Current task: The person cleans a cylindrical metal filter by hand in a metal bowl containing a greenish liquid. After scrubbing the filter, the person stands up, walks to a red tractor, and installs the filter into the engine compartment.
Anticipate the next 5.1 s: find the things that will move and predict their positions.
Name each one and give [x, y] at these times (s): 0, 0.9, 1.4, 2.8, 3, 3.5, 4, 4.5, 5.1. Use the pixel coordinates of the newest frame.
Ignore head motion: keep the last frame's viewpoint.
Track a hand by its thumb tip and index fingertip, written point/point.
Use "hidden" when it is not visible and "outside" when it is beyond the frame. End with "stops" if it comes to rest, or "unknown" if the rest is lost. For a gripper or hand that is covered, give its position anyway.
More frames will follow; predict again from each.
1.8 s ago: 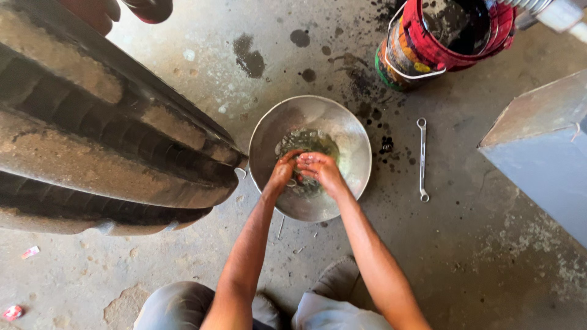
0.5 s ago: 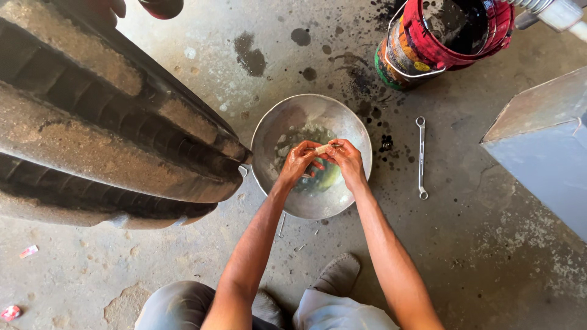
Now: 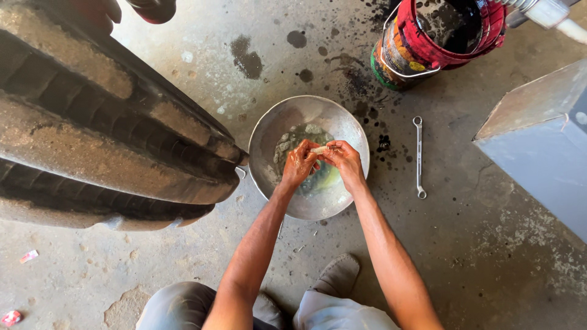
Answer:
small whitish mesh filter: [319, 150] [321, 151] [302, 161] [302, 157] [304, 159] [299, 159] [299, 155] [301, 159] [299, 155]
left hand: [315, 153]/[319, 149] [319, 153]/[316, 150] [303, 160]/[305, 161] [301, 155]/[302, 159] [297, 151]/[300, 156] [295, 154]/[300, 156] [298, 155]/[301, 157] [296, 152]/[300, 156] [299, 156]/[303, 157]
right hand: [327, 150]/[327, 146] [330, 148]/[328, 152] [332, 151]/[330, 152] [333, 153]/[331, 149] [323, 154]/[316, 151] [321, 152]/[314, 153] [324, 151]/[319, 152] [329, 149]/[324, 150] [326, 150]/[318, 151]

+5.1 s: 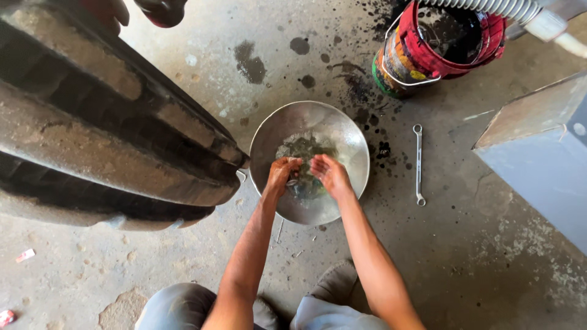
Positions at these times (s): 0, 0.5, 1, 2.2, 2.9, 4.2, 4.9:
small whitish mesh filter: [296, 161] [306, 157] [336, 155] [320, 168] [313, 171] [340, 147] [335, 142]
left hand: [296, 163]/[300, 163] [299, 155]/[310, 158] [295, 163]/[303, 165] [300, 168]/[299, 172] [300, 165]/[301, 169] [339, 154]/[340, 138] [333, 152]/[331, 134]
right hand: [323, 157]/[316, 157] [315, 160]/[311, 151] [335, 152]/[338, 150] [324, 164]/[328, 162] [317, 169]/[318, 168] [352, 143]/[343, 143] [349, 140]/[345, 135]

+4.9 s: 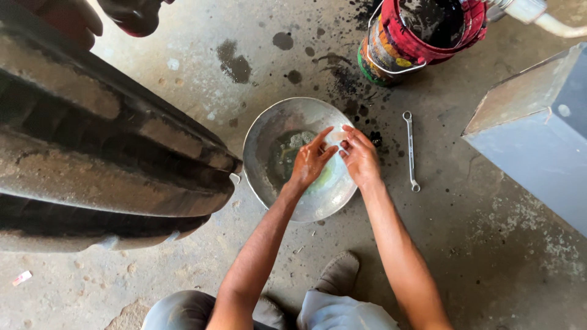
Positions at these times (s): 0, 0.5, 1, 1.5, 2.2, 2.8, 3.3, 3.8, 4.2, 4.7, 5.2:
round metal bowl: [303, 159] [303, 159] [303, 159] [303, 159] [303, 159] [300, 157] [311, 159] [371, 174] [419, 189] [423, 214] [418, 209]
small whitish mesh filter: [336, 138] [316, 191] [340, 155] [331, 136] [333, 135] [297, 139] [316, 157] [339, 173] [359, 181] [357, 186] [352, 181]
small dark metal cylinder cup: hidden hidden [306, 162] [310, 158] [299, 157] [291, 156] [303, 171] [324, 186] [343, 192] [341, 196] [335, 194]
left hand: [335, 149]/[332, 130] [302, 139]/[301, 131] [310, 140]/[313, 135] [319, 130]/[321, 125] [327, 141]/[327, 131] [296, 128]/[299, 132] [321, 146]/[322, 149] [345, 163]/[344, 166] [366, 171]/[365, 173] [363, 177]/[363, 180] [358, 175]/[356, 177]
right hand: [350, 136]/[346, 131] [315, 190]/[317, 192] [342, 153]/[340, 152] [340, 143]/[340, 136] [339, 142]/[343, 133] [340, 181]/[350, 176] [335, 201]/[335, 194] [369, 220]/[374, 215] [403, 222]/[407, 221] [428, 214]/[433, 211] [430, 212]/[426, 206]

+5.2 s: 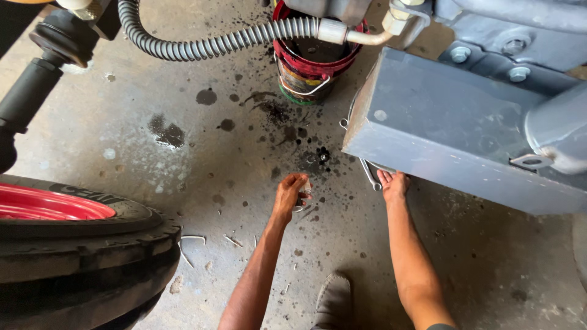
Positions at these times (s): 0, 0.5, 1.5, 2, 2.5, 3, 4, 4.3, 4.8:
round metal bowl: [383, 166] [394, 180] outside outside outside stops
small whitish mesh filter: [305, 184] [321, 188] outside outside hidden hidden hidden hidden hidden
small dark metal cylinder cup: [299, 204] [310, 205] outside outside hidden hidden hidden hidden hidden
left hand: [304, 177]/[307, 178] [324, 178]/[325, 181] outside outside outside outside unknown
right hand: [399, 160]/[395, 156] [393, 192]/[391, 187] outside outside outside outside unknown

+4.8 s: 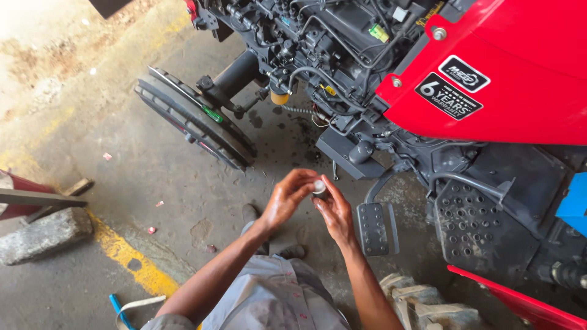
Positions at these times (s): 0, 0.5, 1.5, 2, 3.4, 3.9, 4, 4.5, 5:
small whitish mesh filter: [319, 168] [281, 136] hidden hidden hidden hidden hidden hidden hidden
small dark metal cylinder cup: [319, 188] [295, 145] [294, 119] hidden hidden hidden hidden [343, 149] [340, 149]
left hand: [311, 186]/[314, 176] [276, 140]/[278, 134] [287, 121]/[291, 106] [313, 143]/[315, 137] [313, 143]/[315, 139] [332, 151]/[336, 138] [337, 152]/[342, 134] [334, 148]/[339, 141] [335, 149]/[338, 138]
right hand: [316, 202]/[324, 178] [288, 153]/[297, 137] [291, 122]/[296, 112] [326, 134]/[326, 128] [323, 134]/[324, 129] [352, 155]/[357, 156] [349, 153]/[354, 152] [351, 151]/[353, 155] [346, 149]/[349, 151]

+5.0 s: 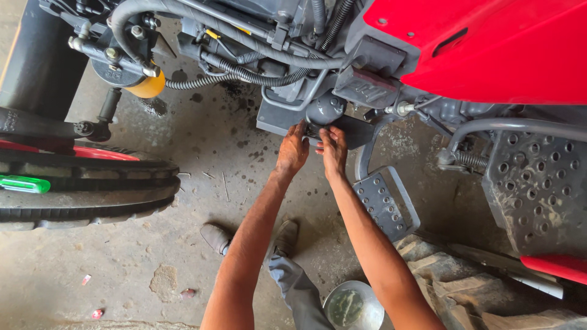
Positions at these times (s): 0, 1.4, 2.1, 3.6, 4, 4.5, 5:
green-handled screwdriver: [13, 182] [13, 182] [13, 182] outside outside outside outside
left hand: [305, 140]/[303, 119] [241, 257]/[246, 248] outside outside outside outside outside
right hand: [323, 131]/[327, 128] [263, 268]/[256, 259] [167, 239]/[172, 242] outside outside outside outside

